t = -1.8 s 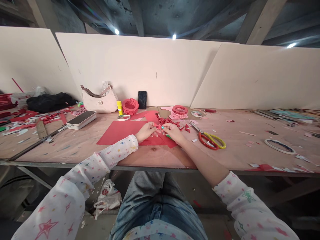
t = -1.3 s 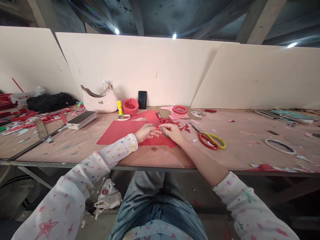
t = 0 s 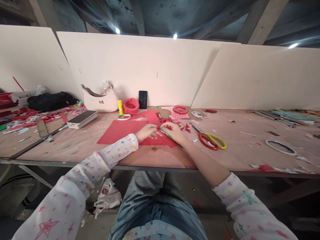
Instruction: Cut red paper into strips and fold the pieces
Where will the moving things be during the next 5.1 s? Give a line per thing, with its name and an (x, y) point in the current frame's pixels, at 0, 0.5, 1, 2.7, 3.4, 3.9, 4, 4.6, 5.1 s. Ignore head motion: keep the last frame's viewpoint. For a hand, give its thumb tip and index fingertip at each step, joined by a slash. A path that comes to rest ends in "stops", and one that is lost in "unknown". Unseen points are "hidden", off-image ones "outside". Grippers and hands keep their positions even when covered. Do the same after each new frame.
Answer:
red paper rectangle: hidden hidden hidden (151, 135) (155, 134) (160, 136) stops
left hand: (159, 130)/(160, 132) (162, 130)/(161, 134) (160, 129)/(159, 134) (154, 134)/(154, 128) (156, 128)/(157, 128) (158, 123)/(160, 128) (159, 124)/(160, 129) (161, 130)/(159, 134) (163, 131)/(159, 136)

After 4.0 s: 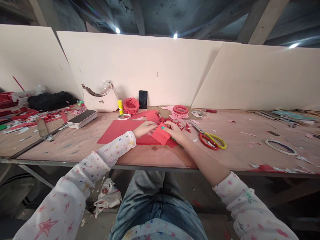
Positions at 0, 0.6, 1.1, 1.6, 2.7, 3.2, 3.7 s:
green utility knife: (176, 140) (176, 140) (176, 140) (176, 140) (174, 139) (159, 139) (162, 137)
red paper rectangle: (161, 135) (162, 135) (163, 135) (160, 133) (146, 128) stops
left hand: (160, 124)/(161, 129) (161, 129)/(159, 134) (163, 131)/(159, 135) (160, 128)/(156, 132) (141, 126)/(144, 126) stops
right hand: (162, 127)/(161, 127) (162, 127)/(162, 128) (166, 124)/(164, 127) (165, 126)/(166, 129) (170, 139)/(163, 130) (163, 141)/(155, 138) (164, 139)/(157, 136)

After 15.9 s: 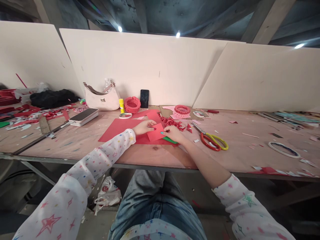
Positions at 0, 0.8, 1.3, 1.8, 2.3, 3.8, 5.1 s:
red paper rectangle: (152, 132) (153, 133) (144, 128) (145, 129) hidden hidden hidden
cut red paper piece: (158, 131) (159, 131) (162, 128) (162, 128) (160, 128) (162, 126) (165, 129)
left hand: (157, 129)/(157, 126) (156, 129)/(157, 127) (141, 124)/(142, 121) (145, 126)/(148, 124) (159, 126)/(157, 129) (162, 125)/(162, 125) (163, 126)/(160, 129)
right hand: (162, 133)/(167, 136) (162, 130)/(166, 133) (166, 128)/(168, 132) (165, 128)/(168, 132) (163, 129)/(160, 122) (163, 125)/(161, 126) (165, 123)/(163, 124)

